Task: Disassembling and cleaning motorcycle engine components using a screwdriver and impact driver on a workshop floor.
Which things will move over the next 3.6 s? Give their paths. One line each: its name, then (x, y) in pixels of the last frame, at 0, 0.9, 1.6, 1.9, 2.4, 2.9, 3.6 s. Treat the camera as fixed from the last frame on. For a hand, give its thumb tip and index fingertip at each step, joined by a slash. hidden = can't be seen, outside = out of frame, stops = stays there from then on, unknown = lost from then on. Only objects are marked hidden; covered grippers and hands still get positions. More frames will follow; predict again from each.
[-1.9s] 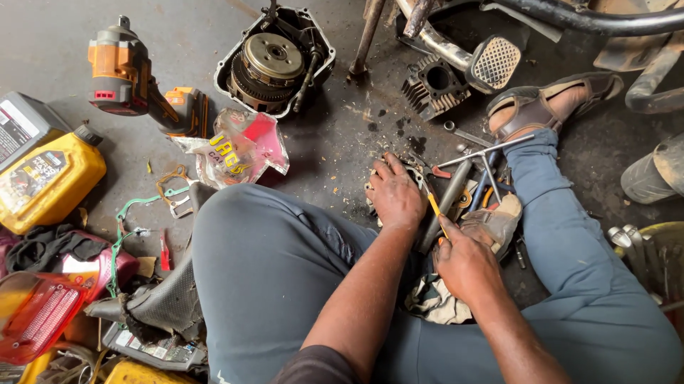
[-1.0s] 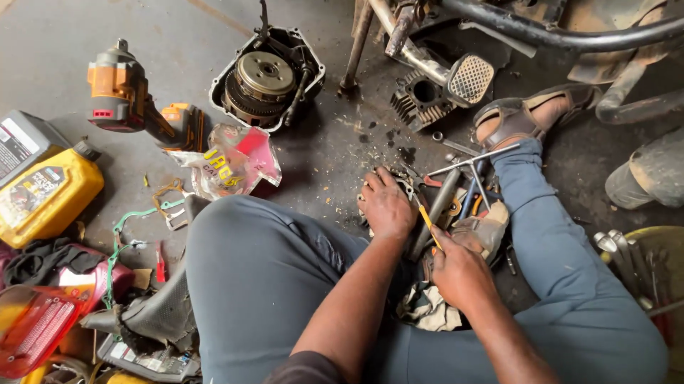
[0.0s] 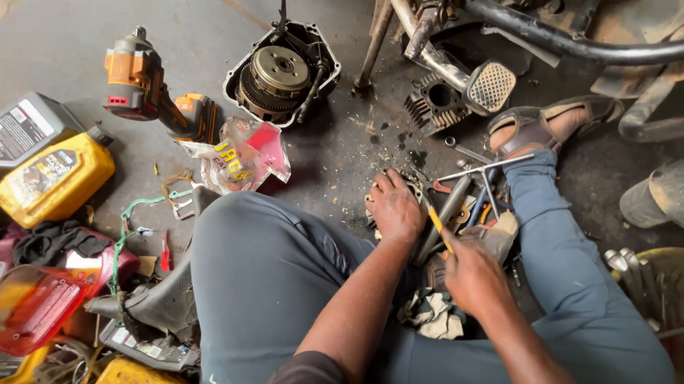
screwdriver with yellow shaft and green handle: (441, 231) (446, 235) (446, 232) (446, 228) (446, 226) (446, 233) (453, 262)
left hand: (405, 194)/(388, 171) (420, 198)/(394, 162) (416, 197)/(395, 164) (416, 196)/(393, 164) (419, 195)/(396, 164) (413, 195)/(397, 167) (407, 192)/(398, 159)
right hand: (449, 255)/(445, 229) (454, 261)/(450, 228) (455, 258)/(451, 228) (454, 255)/(448, 225) (454, 253)/(448, 222) (452, 260)/(448, 229) (459, 282)/(462, 257)

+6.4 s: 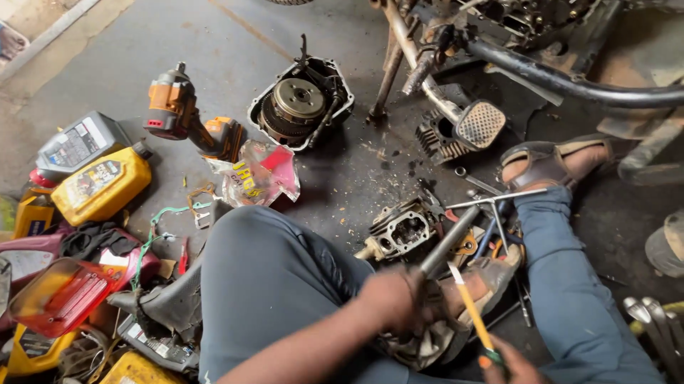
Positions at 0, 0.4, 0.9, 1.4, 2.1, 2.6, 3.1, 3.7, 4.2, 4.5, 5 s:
screwdriver with yellow shaft and green handle: (479, 325) (460, 306) (445, 287) (441, 283) (443, 281) (524, 313) (427, 249) (454, 275) (445, 270) stops
metal cylinder head with intake pipe: (402, 231) (410, 232) (405, 232) (403, 230) (408, 234) hidden hidden (414, 230) (413, 227) stops
left hand: (424, 319)/(410, 281) (430, 267)/(393, 211) (426, 255)/(391, 201) (430, 254)/(389, 201) (432, 247)/(396, 206) (425, 246)/(394, 217) (417, 212)/(406, 204) (442, 240)/(404, 196) (436, 236)/(400, 196) (435, 233)/(403, 194) (432, 241)/(402, 195)
right hand: (488, 363)/(491, 338) (463, 336)/(469, 299) (449, 319)/(450, 285) (445, 313)/(448, 280) (441, 304)/(446, 292) (441, 307)/(437, 289) (390, 270)/(389, 248) (463, 308)/(460, 275) (449, 298)/(450, 272) stops

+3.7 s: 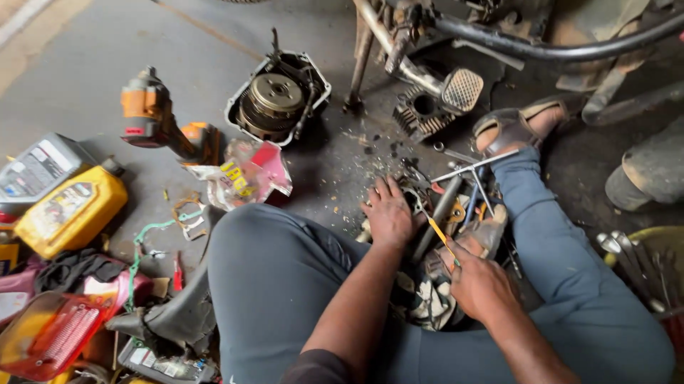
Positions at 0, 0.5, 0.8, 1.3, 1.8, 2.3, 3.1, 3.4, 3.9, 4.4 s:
screwdriver with yellow shaft and green handle: (446, 242) (437, 238) (440, 240) (438, 236) (434, 227) (441, 246) (437, 239) (438, 241) (440, 229) (439, 238)
left hand: (427, 213)/(386, 176) (421, 210)/(382, 177) (420, 207)/(384, 174) (418, 216)/(383, 176) (418, 210)/(385, 178) (415, 218)/(384, 178) (414, 219)/(385, 179) (414, 217)/(385, 179) (414, 217)/(385, 178) (421, 217)/(386, 175)
right hand: (459, 270)/(450, 241) (445, 263)/(441, 240) (448, 257)/(440, 234) (447, 260)/(442, 238) (443, 251)/(439, 228) (450, 269)/(448, 242) (445, 266)/(441, 241) (447, 266)/(442, 241) (445, 253)/(442, 232) (447, 264)/(445, 239)

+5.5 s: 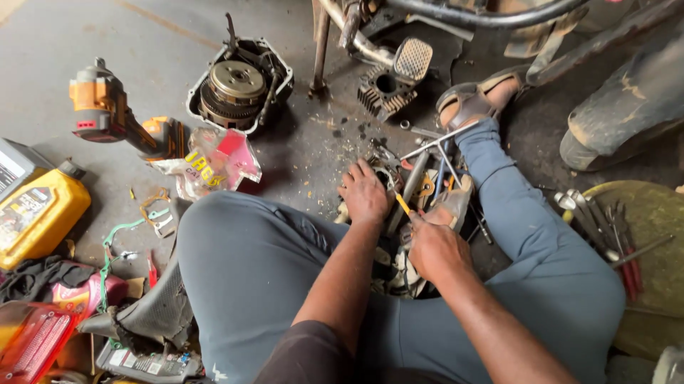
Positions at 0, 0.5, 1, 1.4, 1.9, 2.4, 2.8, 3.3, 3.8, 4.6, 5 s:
screwdriver with yellow shaft and green handle: (409, 213) (405, 215) (406, 216) (450, 231) (475, 225) (474, 217) (444, 221) (458, 191) (425, 134) (403, 133) (400, 136)
metal cylinder head with intake pipe: (377, 185) (378, 188) (380, 187) (375, 185) (369, 192) stops
dirty cream and dark rag: (401, 272) (401, 272) (401, 272) (401, 272) (411, 276) (401, 257) (405, 289) stops
left hand: (398, 185)/(357, 161) (392, 185)/(357, 158) (388, 183)/(356, 161) (388, 189)/(365, 148) (432, 274)/(429, 273) (450, 291)/(434, 280) (413, 216)/(400, 203) (460, 200)/(456, 186) (381, 203)/(355, 157) (377, 201)/(353, 156) (375, 201)/(352, 157)
right hand: (420, 240)/(410, 216) (412, 236)/(406, 213) (411, 233)/(409, 213) (456, 256)/(459, 250) (474, 242)/(467, 237) (480, 233)/(470, 224) (456, 244)/(452, 234) (519, 171)/(497, 176) (465, 86)/(441, 95) (415, 91)/(416, 98) (410, 92)/(412, 101)

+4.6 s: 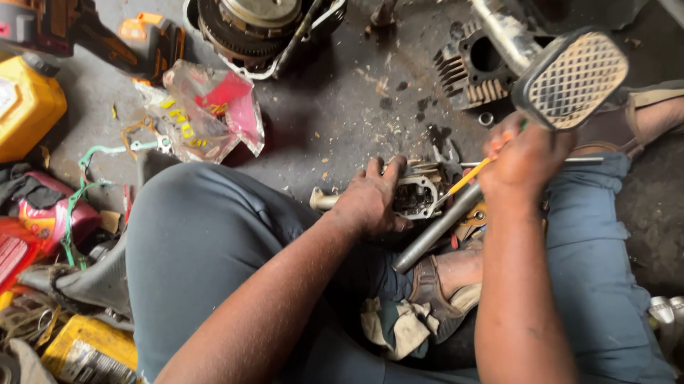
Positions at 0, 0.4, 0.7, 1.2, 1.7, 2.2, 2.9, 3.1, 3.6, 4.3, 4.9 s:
screwdriver with yellow shaft and green handle: (486, 162) (479, 164) (442, 207) (492, 169) (487, 164) (487, 168) (483, 165) (485, 158) (483, 159) (478, 163) (475, 157)
right hand: (542, 101)/(536, 114) (532, 101)/(528, 116) (490, 136)/(478, 143) (553, 112)/(539, 121) (545, 104)/(534, 115) (541, 104)/(533, 111) (537, 98)/(526, 111) (539, 96)/(527, 108) (538, 92)/(524, 105) (529, 98)/(519, 107) (532, 91)/(515, 108)

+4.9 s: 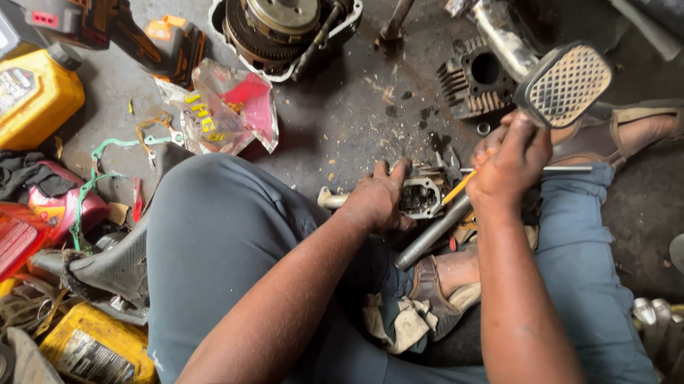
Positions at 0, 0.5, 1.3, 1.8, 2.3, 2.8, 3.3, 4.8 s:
screwdriver with yellow shaft and green handle: (477, 171) (476, 170) (490, 165) (480, 171) (503, 166) (487, 167) (500, 174) (520, 192)
right hand: (529, 114)/(513, 128) (529, 112)/(513, 125) (542, 110)/(527, 122) (531, 112)/(518, 121) (576, 112)/(557, 111) (535, 112)/(522, 123) (577, 125)/(549, 134) (613, 158)/(591, 157)

